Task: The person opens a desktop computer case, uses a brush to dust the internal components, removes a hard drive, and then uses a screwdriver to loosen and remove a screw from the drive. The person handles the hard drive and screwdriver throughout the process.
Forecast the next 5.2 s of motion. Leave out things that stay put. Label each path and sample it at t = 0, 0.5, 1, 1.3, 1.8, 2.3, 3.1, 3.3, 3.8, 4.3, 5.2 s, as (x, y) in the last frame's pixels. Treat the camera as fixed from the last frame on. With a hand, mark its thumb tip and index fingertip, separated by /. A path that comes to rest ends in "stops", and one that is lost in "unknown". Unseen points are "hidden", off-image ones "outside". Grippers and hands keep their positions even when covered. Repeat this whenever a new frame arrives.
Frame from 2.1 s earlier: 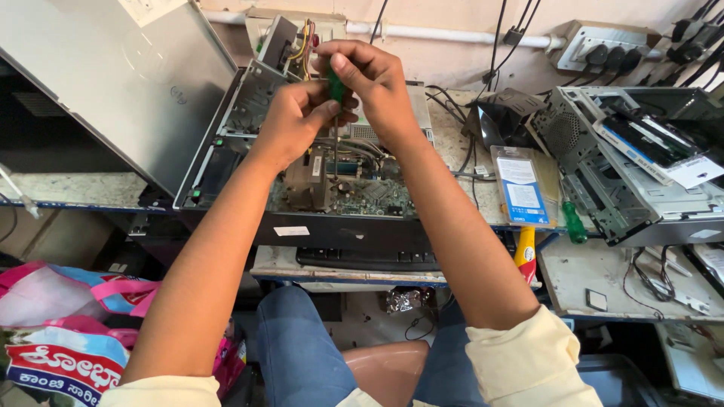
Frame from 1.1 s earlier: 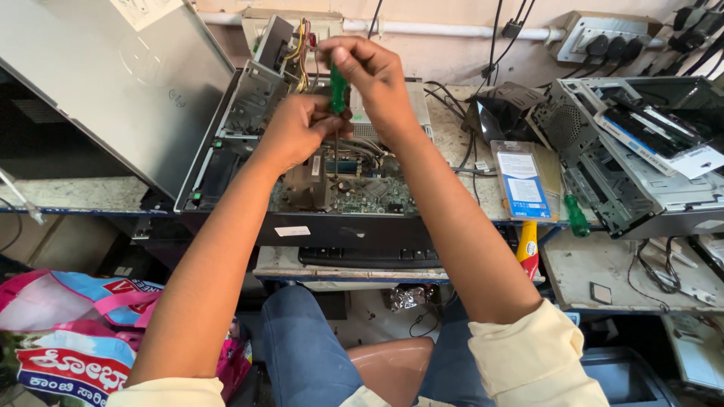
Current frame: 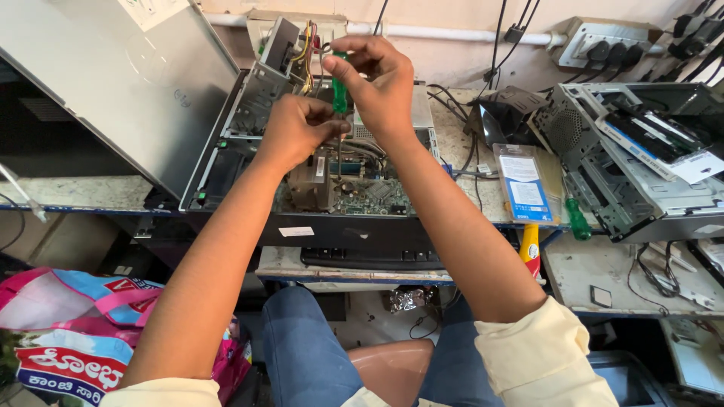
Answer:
green-handled screwdriver: (339, 104) (339, 105) (338, 108) (352, 111) (350, 122) (344, 109) (336, 104) (338, 106) (332, 100) (339, 104) (347, 96)
left hand: (346, 127)/(337, 127) (342, 121)/(347, 127) (345, 131)/(340, 127) (348, 133)/(349, 130) (352, 138)/(352, 136) (349, 132)/(348, 128) (337, 112)/(347, 104) (336, 109)/(344, 90) (340, 106)/(348, 101) (349, 113)/(337, 110) (350, 114)/(338, 108)
right hand: (329, 61)/(337, 47) (318, 60)/(341, 48) (352, 43)/(341, 62) (367, 29)/(354, 69) (376, 22)/(367, 79) (324, 61)/(341, 55) (326, 66)/(326, 54) (331, 58)/(327, 48) (332, 61)/(322, 56) (322, 71)/(325, 52) (332, 76)/(336, 55)

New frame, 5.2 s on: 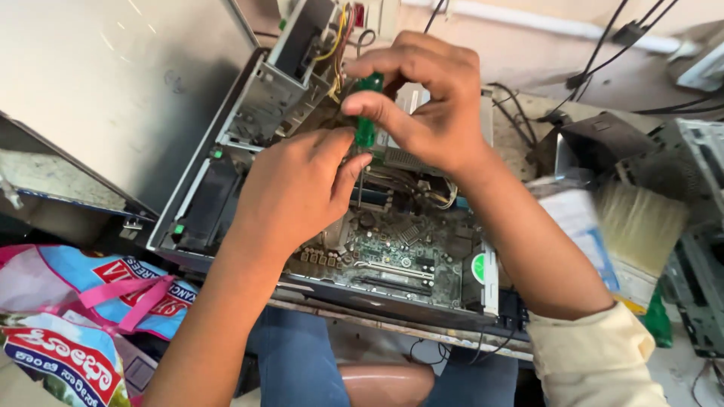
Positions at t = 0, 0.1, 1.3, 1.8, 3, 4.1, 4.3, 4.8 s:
green-handled screwdriver: (364, 133) (363, 135) (371, 155) (361, 208) hidden (343, 212) (344, 213) (333, 226)
left hand: (365, 158)/(349, 142) (364, 160)/(348, 143) (368, 184)/(363, 169) (356, 226)/(341, 219) (359, 253)/(354, 241) (345, 228)/(352, 221) (332, 224)/(347, 216) (334, 239)/(332, 228)
right hand: (344, 104)/(355, 72) (348, 98)/(356, 71) (369, 160)/(368, 124) (356, 210)/(345, 171) (372, 194)/(386, 229) (345, 199)/(317, 186) (326, 209)/(313, 169) (354, 229)/(314, 208)

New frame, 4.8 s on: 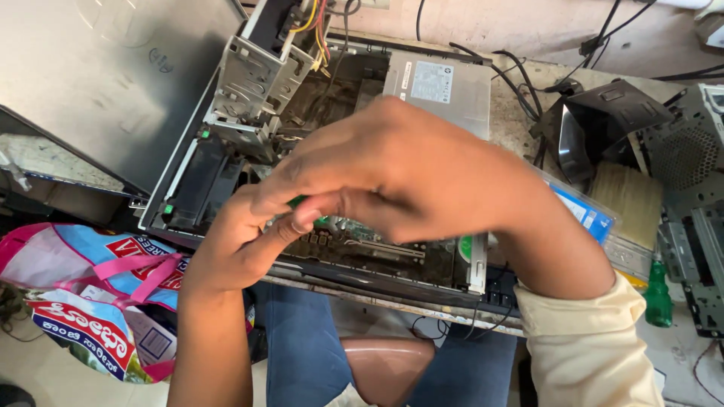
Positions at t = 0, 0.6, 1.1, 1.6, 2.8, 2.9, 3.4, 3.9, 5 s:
green-handled screwdriver: (308, 209) (299, 209) (291, 208) (316, 189) (312, 192) (314, 195) (311, 198) (312, 200) (318, 192)
left hand: (318, 221)/(318, 211) (324, 222)/(322, 215) (333, 208)/(314, 189) (337, 212)/(311, 179) (329, 209)/(302, 178) (317, 210)/(315, 185) (329, 210)/(327, 183) (328, 215)/(319, 195) (328, 206)/(329, 188)
right hand: (309, 213)/(266, 193) (287, 214)/(267, 155) (287, 234)/(265, 198) (295, 225)/(266, 194) (288, 181)/(264, 146) (287, 174)/(256, 141) (310, 196)/(281, 167) (285, 195)/(253, 147) (306, 175)/(281, 165)

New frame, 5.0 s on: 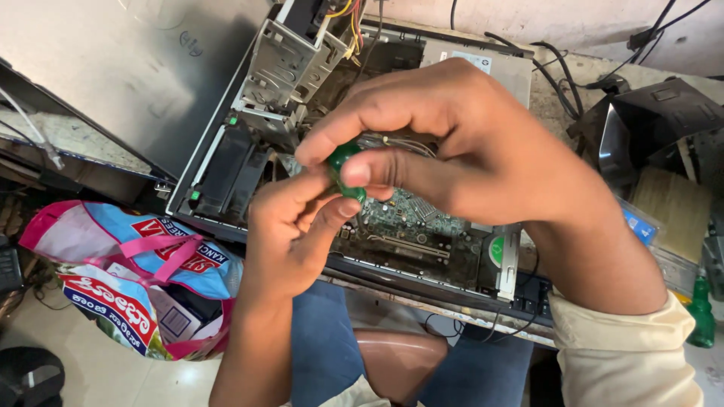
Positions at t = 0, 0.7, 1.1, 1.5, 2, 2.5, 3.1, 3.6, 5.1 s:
green-handled screwdriver: (352, 190) (355, 196) (357, 190) (360, 168) (354, 186) (348, 199) (291, 168) hidden hidden
left hand: (359, 204)/(360, 184) (357, 198)/(360, 192) (362, 206)/(376, 198) (373, 211)/(356, 196) (348, 212)/(350, 203) (367, 215)/(368, 205) (313, 193)/(304, 174) (295, 187)/(289, 184) (286, 205)/(279, 207)
right hand: (345, 174)/(318, 162) (318, 173)/(297, 151) (342, 181)/(323, 138) (340, 200)/(344, 144) (309, 232)/(300, 160) (346, 184)/(298, 163) (252, 196)/(207, 140) (226, 151)/(188, 107) (215, 78)/(297, 176)

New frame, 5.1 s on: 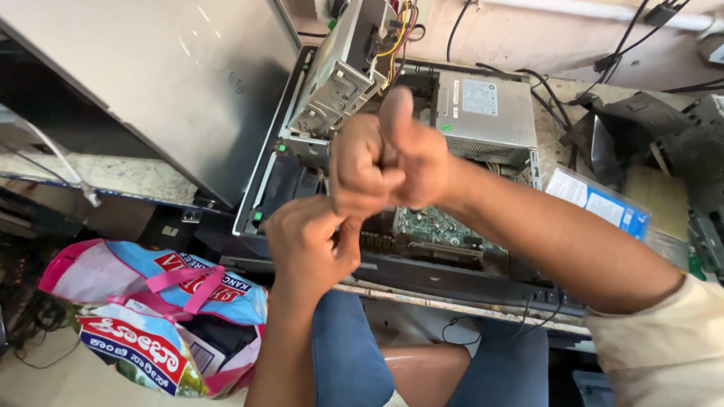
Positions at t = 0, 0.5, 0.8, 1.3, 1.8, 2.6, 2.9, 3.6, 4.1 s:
green-handled screwdriver: hidden (342, 178) (324, 214) (316, 196) (332, 182) (334, 182) (333, 185) (327, 196) (325, 194)
left hand: (354, 211)/(349, 213) (347, 198)/(339, 187) (340, 213)/(344, 205) (339, 210)/(341, 199) (338, 200)/(339, 179) (344, 200)/(347, 189) (347, 206)/(344, 192) (344, 201)/(344, 193) (339, 199)/(339, 187)
right hand: (382, 99)/(397, 175) (351, 104)/(327, 138) (234, 155)/(301, 186) (321, 193)/(299, 158) (336, 170)/(333, 159) (319, 164)/(337, 136) (337, 180)/(324, 157) (308, 186)/(327, 151) (294, 167)/(318, 143)

